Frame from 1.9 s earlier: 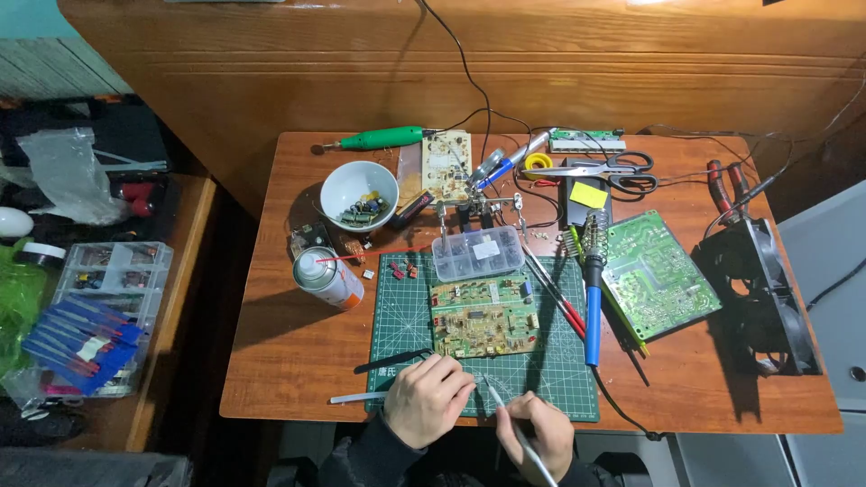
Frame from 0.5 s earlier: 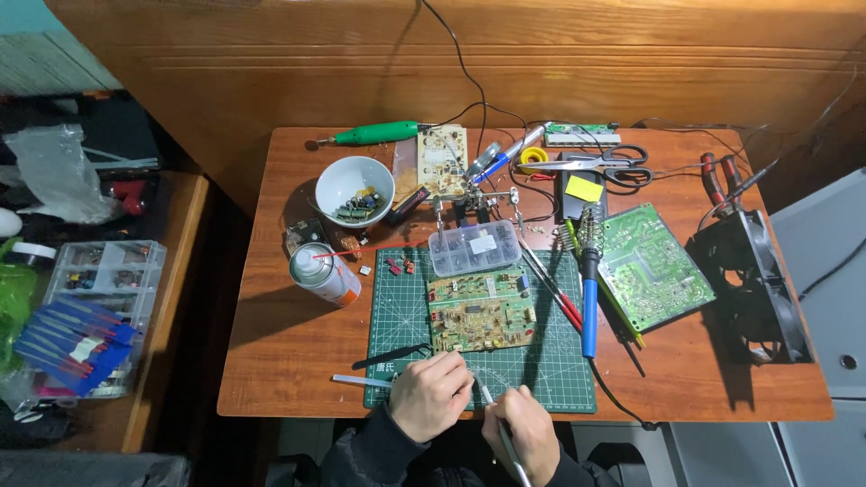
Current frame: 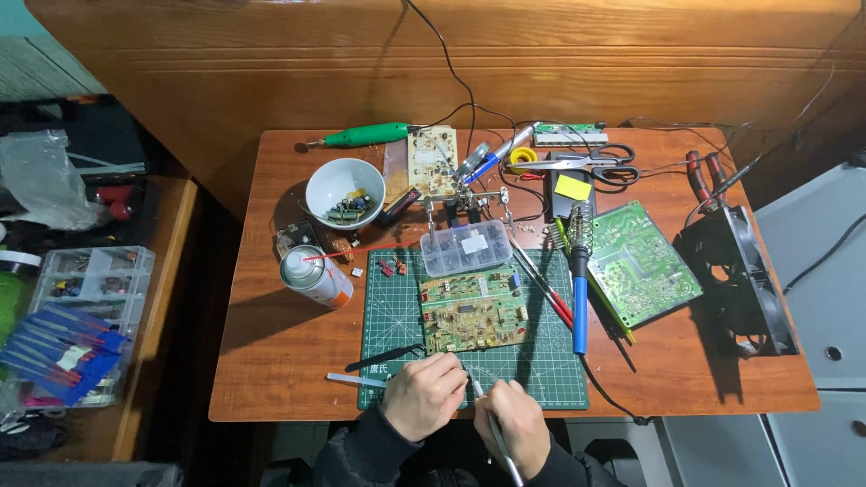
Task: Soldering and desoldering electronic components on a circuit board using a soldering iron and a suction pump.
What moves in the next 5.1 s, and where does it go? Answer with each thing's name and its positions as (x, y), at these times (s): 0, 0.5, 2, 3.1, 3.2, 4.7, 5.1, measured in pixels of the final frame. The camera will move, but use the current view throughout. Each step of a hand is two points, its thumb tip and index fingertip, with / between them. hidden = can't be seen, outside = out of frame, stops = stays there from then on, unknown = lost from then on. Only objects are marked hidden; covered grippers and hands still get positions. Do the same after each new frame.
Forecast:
silver craft knife: (495, 429) (490, 430) (521, 440) (538, 416) (538, 416) (551, 382) (550, 382)
black curved tweezers: (384, 357) (384, 357) (384, 357) (386, 352) (387, 352) (447, 366) (446, 365)
long flat grey metal strip: (398, 387) (398, 389) (389, 386) (376, 384) stops
left hand: (463, 381)/(456, 388) (463, 376)/(456, 387) (461, 375)/(455, 377) (401, 351)/(395, 345) (401, 351)/(395, 346) (458, 365)/(462, 358) (459, 363)/(463, 357)
right hand: (478, 398)/(492, 420) (479, 392)/(490, 418) (495, 400)/(511, 427) (514, 386)/(516, 400) (514, 385)/(518, 399) (532, 362)/(540, 378) (529, 363)/(538, 378)

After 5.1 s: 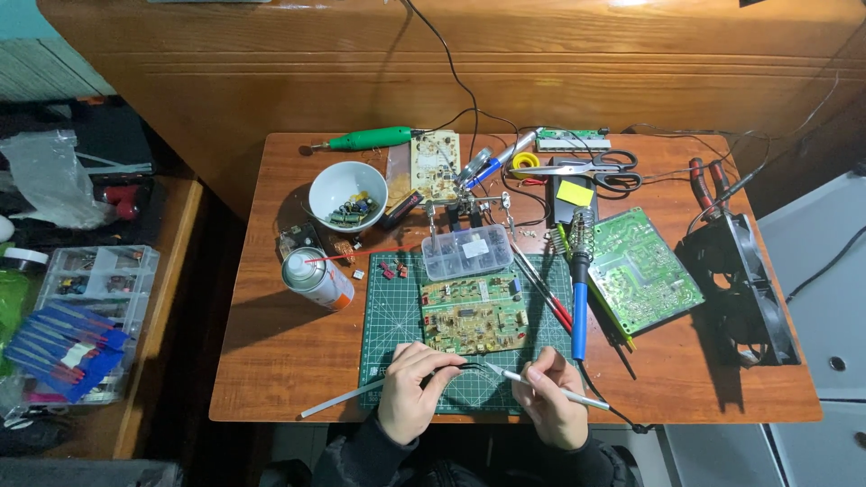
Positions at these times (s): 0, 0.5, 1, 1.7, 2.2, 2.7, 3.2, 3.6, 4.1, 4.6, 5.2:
silver craft knife: (548, 387) (546, 387) (549, 389) (552, 368) (539, 364) (533, 338) stops
blue-handled soldering iron: (579, 288) (579, 288) (579, 288) (579, 288) (579, 288) (585, 290) (586, 341) (563, 335) (552, 360) stops
black curved tweezers: (445, 368) (445, 368) (437, 365) hidden hidden hidden hidden hidden hidden (418, 315) (420, 315)
left hand: (458, 367)/(462, 361) (458, 366)/(462, 363) (451, 360)/(455, 357) (427, 327)/(430, 322) (426, 326)/(430, 320) (428, 327)/(431, 321) (426, 322)/(431, 318) (424, 316)/(440, 311) stops
right hand: (529, 367)/(537, 383) (526, 369)/(534, 383) (528, 369)/(530, 382) (560, 367)/(544, 337) (572, 376)/(533, 332) (563, 317)/(609, 282) (584, 369)/(569, 357) (576, 359)/(563, 302) (548, 348)/(533, 336) (542, 344)/(532, 350) (535, 342)/(529, 355)

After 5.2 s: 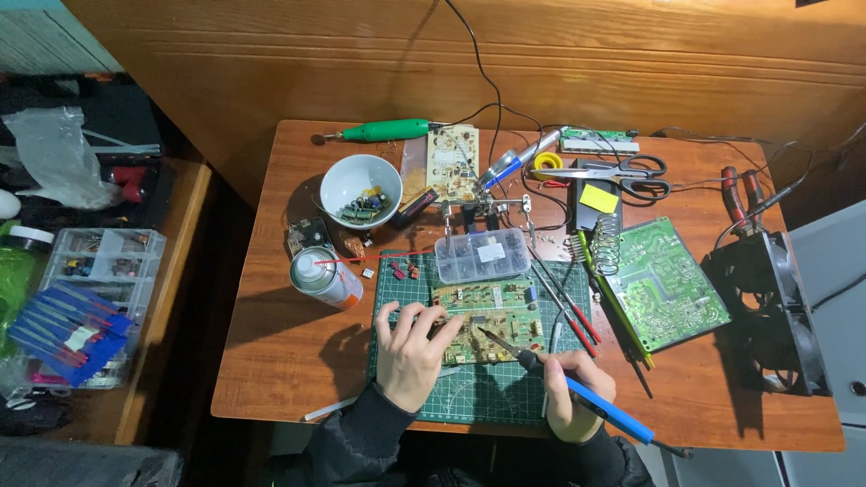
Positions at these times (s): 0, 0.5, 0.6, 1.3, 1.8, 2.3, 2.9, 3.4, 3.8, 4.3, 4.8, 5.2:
right hand: (551, 358)/(544, 370) (547, 356)/(539, 366) (545, 357)/(537, 365) (541, 355)/(533, 359) (541, 355)/(533, 359) (545, 356)/(535, 361) (545, 357)/(537, 366) (541, 356)/(534, 359) (543, 357)/(535, 361) (541, 357)/(533, 358) (542, 362)/(537, 359) (532, 368)/(529, 366)

